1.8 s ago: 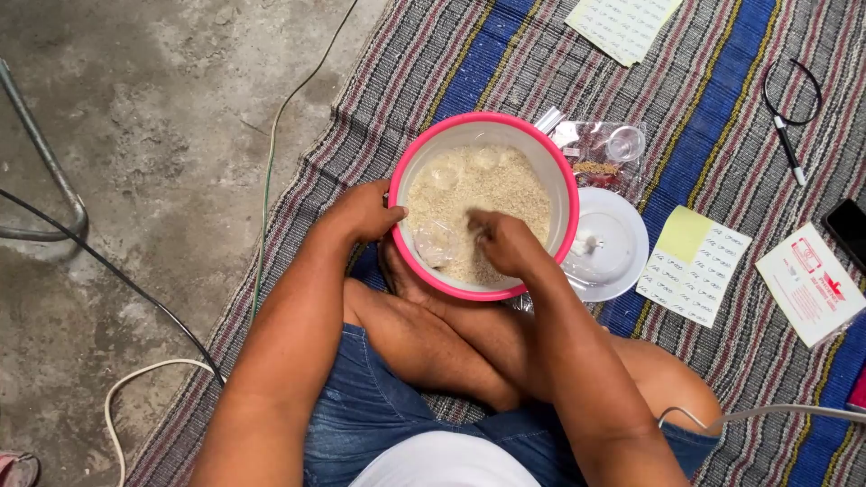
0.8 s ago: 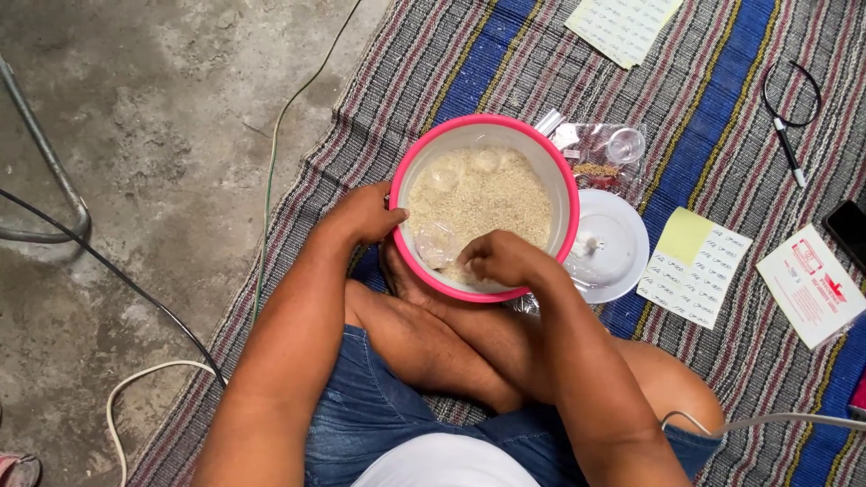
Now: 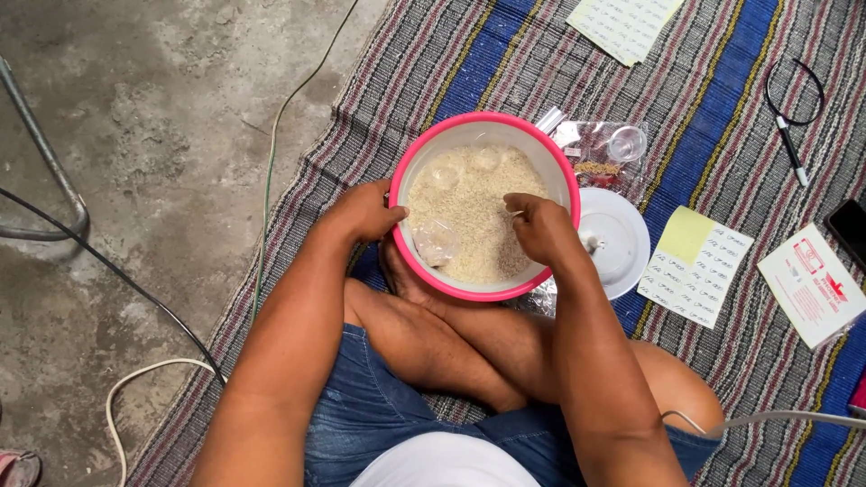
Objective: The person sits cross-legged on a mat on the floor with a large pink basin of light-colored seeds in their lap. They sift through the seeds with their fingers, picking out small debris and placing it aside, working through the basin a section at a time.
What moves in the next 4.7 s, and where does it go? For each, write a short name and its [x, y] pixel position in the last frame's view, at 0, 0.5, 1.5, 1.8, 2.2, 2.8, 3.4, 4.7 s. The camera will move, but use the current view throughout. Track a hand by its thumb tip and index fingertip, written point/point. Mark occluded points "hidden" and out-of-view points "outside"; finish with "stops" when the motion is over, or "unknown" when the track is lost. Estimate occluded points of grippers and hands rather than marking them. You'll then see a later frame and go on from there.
left hand: [401, 215]/[392, 196] [401, 215]/[392, 196] [401, 215]/[393, 197] [403, 214]/[393, 196] [402, 215]/[393, 195] [392, 200]/[396, 179] [430, 236]/[443, 229] [451, 247]/[460, 223]
right hand: [518, 221]/[506, 206] [482, 228]/[482, 233] [504, 193]/[491, 204] [522, 195]/[518, 191] [494, 236]/[485, 232] [498, 201]/[486, 212] [518, 185]/[493, 196] [527, 183]/[499, 192]

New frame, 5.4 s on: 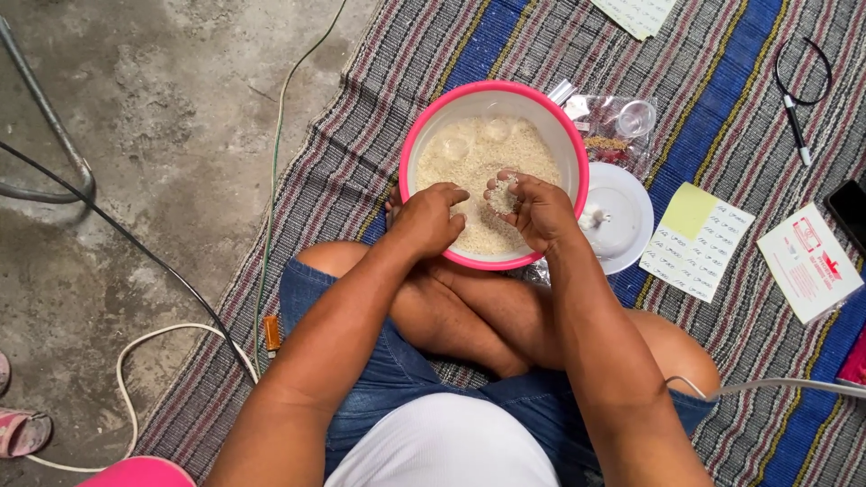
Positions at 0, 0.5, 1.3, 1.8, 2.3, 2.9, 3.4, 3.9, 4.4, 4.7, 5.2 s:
right hand: [515, 187]/[503, 171] [512, 183]/[505, 174] [496, 193]/[497, 185] [496, 191]/[499, 185] [501, 184]/[498, 181] [530, 165]/[504, 172] [550, 164]/[546, 147] [573, 152]/[567, 155] [490, 211]/[487, 213] [502, 184]/[496, 192] [519, 175]/[499, 177]

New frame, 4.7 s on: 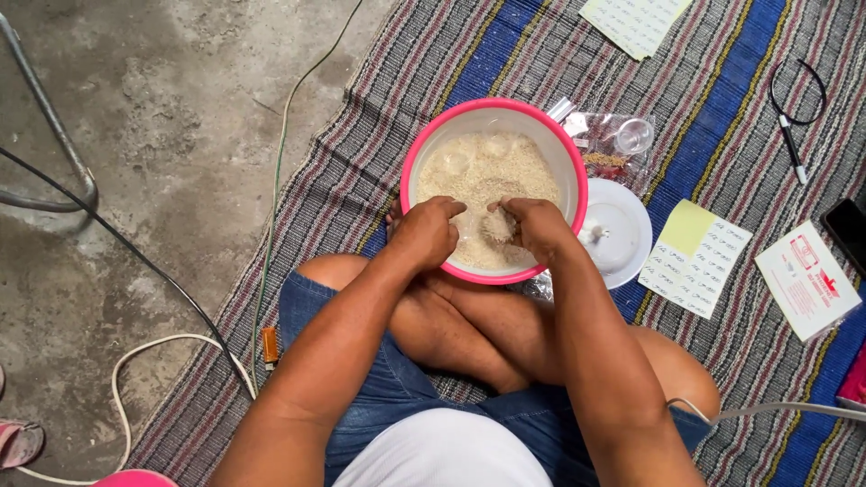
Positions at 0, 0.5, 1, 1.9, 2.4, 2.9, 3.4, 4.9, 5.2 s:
handful of light-colored seeds: [499, 225] [504, 213] [497, 212] [490, 215] [490, 215] [490, 214] [510, 198] [517, 208] [502, 204]
left hand: [449, 230]/[463, 212] [451, 231]/[466, 211] [478, 211]/[480, 198] [474, 210]/[482, 202] [475, 214]/[482, 207] [473, 210]/[480, 196] [492, 211]/[482, 184] [474, 185]/[501, 187] [470, 184]/[495, 181]
right hand: [503, 197]/[497, 205] [519, 188]/[500, 191] [511, 200]/[497, 187] [495, 209]/[490, 195] [495, 211]/[487, 193] [502, 211]/[490, 191] [526, 190]/[514, 171] [529, 196]/[514, 178] [543, 186]/[531, 171]

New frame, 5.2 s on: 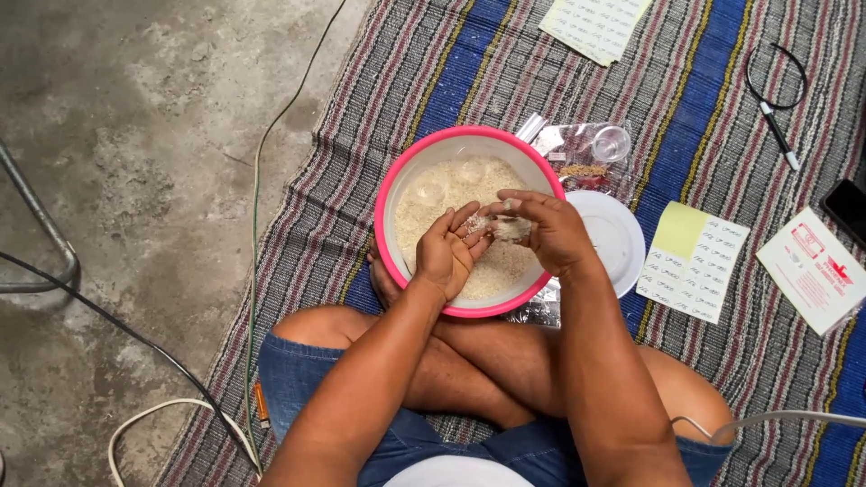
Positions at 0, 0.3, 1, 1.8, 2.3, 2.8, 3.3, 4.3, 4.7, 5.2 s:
left hand: [448, 208]/[473, 202] [447, 209]/[470, 199] [452, 214]/[473, 200] [456, 217]/[474, 200] [463, 222]/[481, 203] stops
right hand: [515, 205]/[504, 191] [507, 212]/[501, 211] [506, 227]/[498, 215] [508, 226]/[501, 216] [493, 231]/[486, 223] [487, 235]/[481, 230] [492, 234]/[483, 231] [486, 232]/[481, 223] [484, 233]/[482, 224] [487, 238]/[483, 231]

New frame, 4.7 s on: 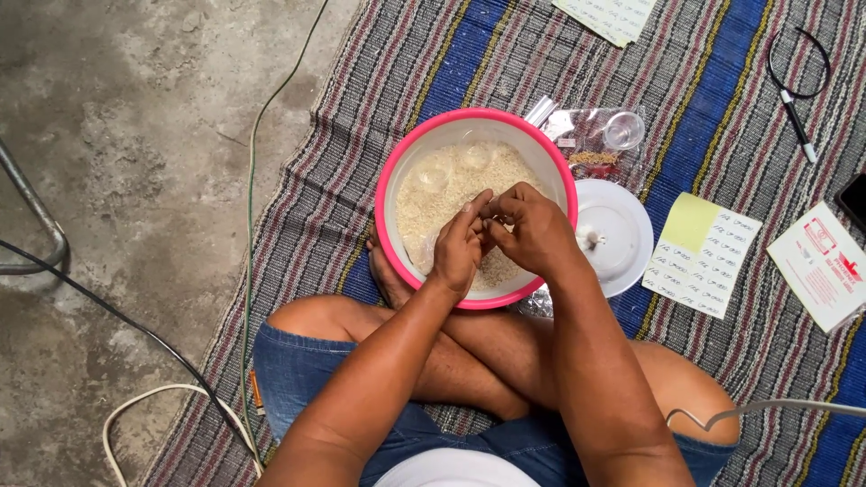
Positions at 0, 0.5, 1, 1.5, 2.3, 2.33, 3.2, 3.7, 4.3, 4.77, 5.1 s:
left hand: [465, 208]/[484, 191] [468, 209]/[478, 191] [461, 202]/[474, 189] [483, 211]/[480, 182] [430, 222]/[444, 194] [430, 221]/[444, 193] [437, 219]/[445, 201] stops
right hand: [490, 227]/[488, 218] [493, 232]/[489, 224] [494, 231]/[487, 222] [492, 239]/[498, 233] [607, 162]/[607, 156] [612, 163]/[611, 157] [501, 226]/[518, 190] [490, 239]/[489, 230] [504, 235]/[512, 224] [502, 226]/[504, 229] [513, 224]/[503, 216]

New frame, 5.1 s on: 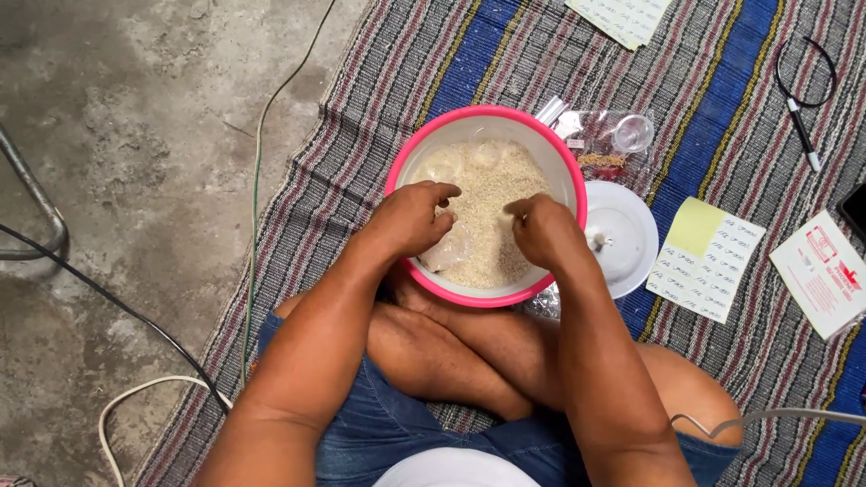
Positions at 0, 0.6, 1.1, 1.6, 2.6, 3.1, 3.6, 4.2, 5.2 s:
left hand: [446, 219]/[455, 195] [445, 218]/[454, 194] [445, 220]/[454, 194] [446, 220]/[454, 195] [443, 223]/[452, 199] [444, 225]/[452, 199] [442, 225]/[450, 201] [440, 240]/[453, 243] [434, 231]/[448, 231]
right hand: [518, 222]/[508, 214] [507, 245]/[496, 243] [506, 247]/[497, 244] [500, 245]/[499, 246] [545, 191]/[539, 188] [640, 162]/[647, 159] [539, 181]/[537, 175] [468, 245]/[477, 214] [463, 242]/[455, 208]

